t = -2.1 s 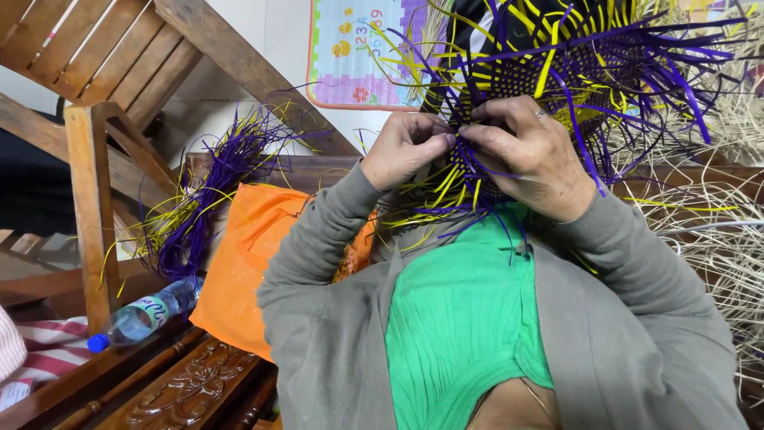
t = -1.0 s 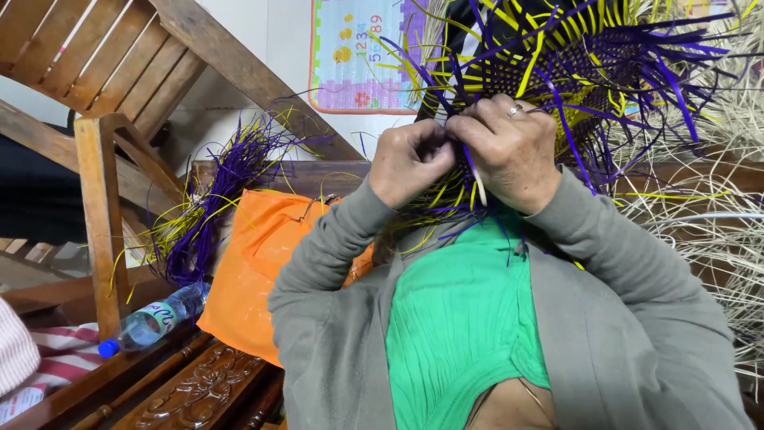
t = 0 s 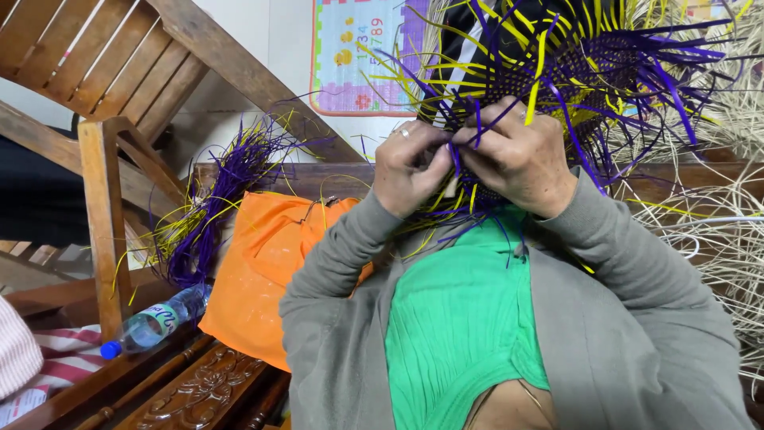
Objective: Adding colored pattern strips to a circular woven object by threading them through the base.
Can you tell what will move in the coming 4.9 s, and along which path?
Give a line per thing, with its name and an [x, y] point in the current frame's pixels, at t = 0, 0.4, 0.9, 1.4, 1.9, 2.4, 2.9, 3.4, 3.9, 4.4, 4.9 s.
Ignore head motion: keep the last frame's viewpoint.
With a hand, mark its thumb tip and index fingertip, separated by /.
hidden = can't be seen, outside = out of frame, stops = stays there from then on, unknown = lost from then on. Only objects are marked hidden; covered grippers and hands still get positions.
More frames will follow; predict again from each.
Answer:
left hand: [448, 145]/[451, 139] [450, 137]/[452, 134] [457, 139]/[455, 139] [457, 138]/[454, 138] [469, 131]/[466, 131] [461, 138]/[459, 138] [452, 140]/[453, 138] [457, 144]/[459, 139] [457, 138]/[457, 135] [463, 142]/[458, 139] [466, 144]/[456, 134]
right hand: [460, 141]/[461, 140] [468, 153]/[462, 154] [472, 144]/[462, 151] [468, 146]/[462, 151] [466, 143]/[464, 144] [471, 140]/[467, 143] [467, 133]/[466, 127] [476, 134]/[470, 131] [478, 153]/[481, 157] [489, 178]/[486, 189] [481, 173]/[465, 175]

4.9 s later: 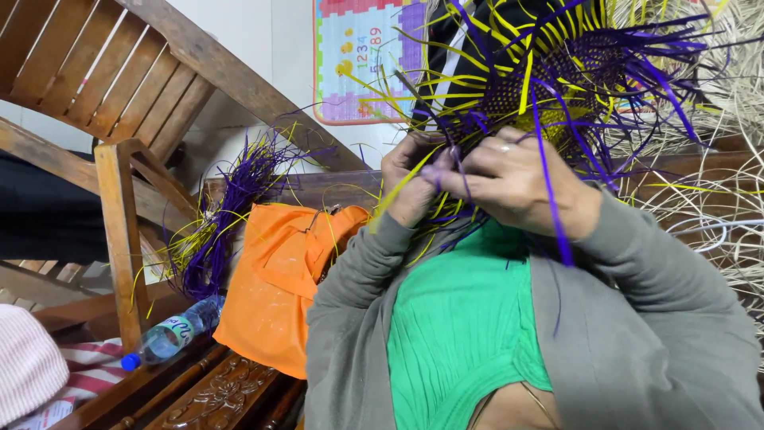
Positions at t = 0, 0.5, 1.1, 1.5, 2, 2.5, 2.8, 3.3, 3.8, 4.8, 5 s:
purple and yellow circular woven piece: [552, 110] [549, 110] [549, 109] [545, 110] [546, 111] [549, 109] [542, 107] [537, 108] [524, 111] stops
left hand: [455, 149]/[445, 140] [451, 155]/[443, 144] [453, 151]/[453, 139] [448, 140]/[446, 130] [448, 139]/[442, 140] [425, 151]/[439, 140] [418, 150]/[435, 144] [433, 155]/[436, 154] [430, 151]/[434, 147] [425, 148]/[417, 161] [428, 144]/[430, 143]
right hand: [466, 178]/[450, 181] [461, 147]/[454, 131] [466, 143]/[466, 142] [490, 138]/[480, 138] [429, 199]/[412, 193] [465, 145]/[433, 126] [463, 157]/[464, 121] [444, 154]/[442, 143] [438, 130]/[429, 138] [444, 175]/[435, 170] [443, 170]/[428, 162]

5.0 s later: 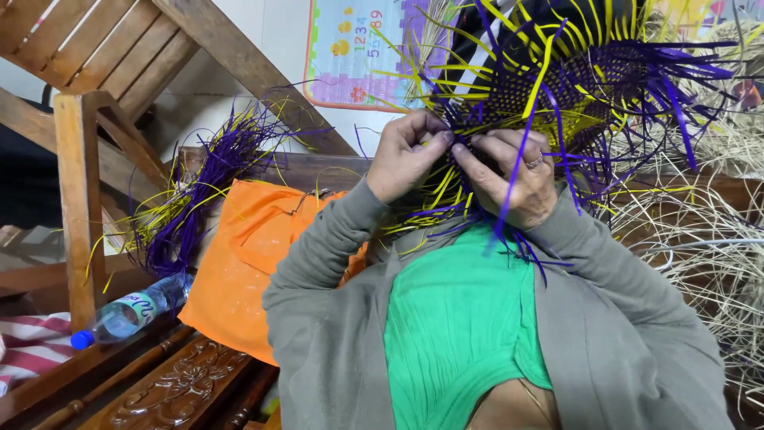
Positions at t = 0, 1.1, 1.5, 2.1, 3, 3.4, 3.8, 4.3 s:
purple and yellow circular woven piece: [556, 110] [561, 113] [561, 112] [563, 111] [560, 114] [557, 115] [558, 120] [571, 117]
left hand: [449, 132]/[451, 132] [458, 139]/[458, 138] [453, 138]/[457, 134] [451, 138]/[452, 138] [449, 138]/[452, 137] [454, 137]/[456, 138] [461, 141]/[455, 147] [463, 140]/[459, 142]
right hand: [469, 161]/[455, 151] [471, 157]/[461, 146] [479, 163]/[474, 150] [466, 158]/[470, 142] [471, 132]/[476, 132] [497, 116]/[499, 127] [601, 96]/[628, 110] [499, 151]/[479, 138]

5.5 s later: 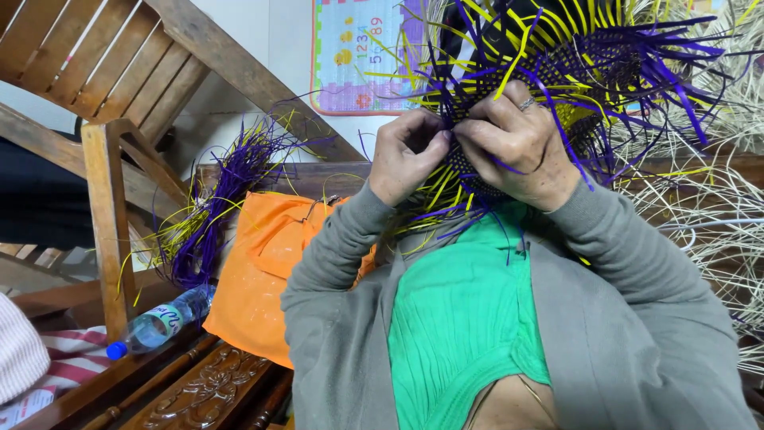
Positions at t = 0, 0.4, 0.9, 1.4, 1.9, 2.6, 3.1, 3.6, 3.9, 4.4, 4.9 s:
right hand: [458, 127]/[463, 132] [460, 127]/[461, 127] [461, 129]/[461, 122] [460, 124]/[460, 120] [455, 128]/[455, 123] [459, 131]/[461, 128] [462, 128]/[460, 128] [459, 127]/[459, 129] [465, 120]/[461, 127] [471, 143]/[467, 144] [466, 126]/[470, 122]

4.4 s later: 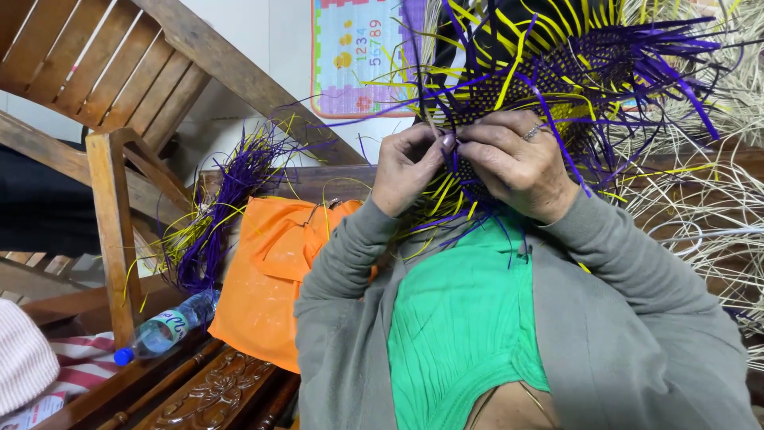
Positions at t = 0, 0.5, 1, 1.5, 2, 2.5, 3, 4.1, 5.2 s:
purple and yellow circular woven piece: [549, 107] [551, 107] [554, 106] [550, 106] [562, 99] [673, 51] outside [602, 9] outside
left hand: [451, 138]/[453, 145] [449, 141]/[450, 140] [452, 143]/[452, 140] [453, 140]/[454, 143] [469, 135]/[464, 132] [578, 67]/[571, 64] outside [521, 28]/[514, 26] [351, 0]/outside
right hand: [466, 149]/[462, 150] [460, 132]/[464, 128] [457, 134]/[463, 133] [475, 125]/[466, 133] [509, 196]/[491, 189] outside/[706, 371] unknown

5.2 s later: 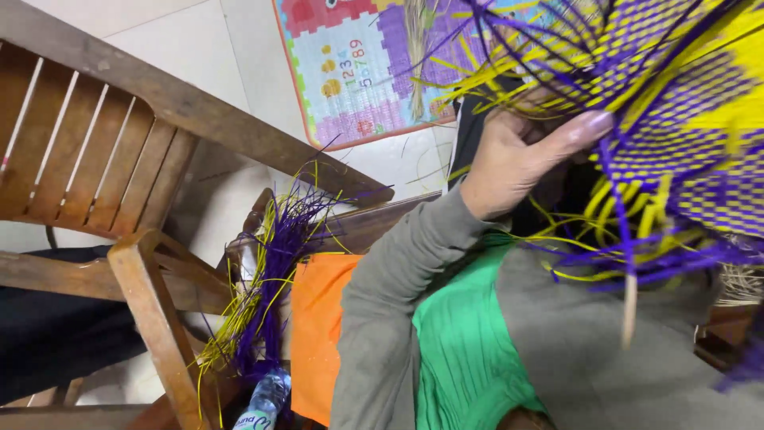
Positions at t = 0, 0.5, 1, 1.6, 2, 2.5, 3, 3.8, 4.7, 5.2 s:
purple and yellow circular woven piece: [710, 102] [712, 124] outside [714, 129] [717, 147] [726, 166] [734, 152] [744, 154] [738, 152] [727, 142]
left hand: [601, 123]/[606, 101] [609, 137]/[613, 124] [647, 172]/[641, 151] [606, 177]/[602, 162] [608, 188]/[608, 174] [612, 196]/[610, 175] [612, 190]/[601, 173] [622, 185]/[609, 179] [600, 189]/[598, 186] [595, 193]/[597, 192]

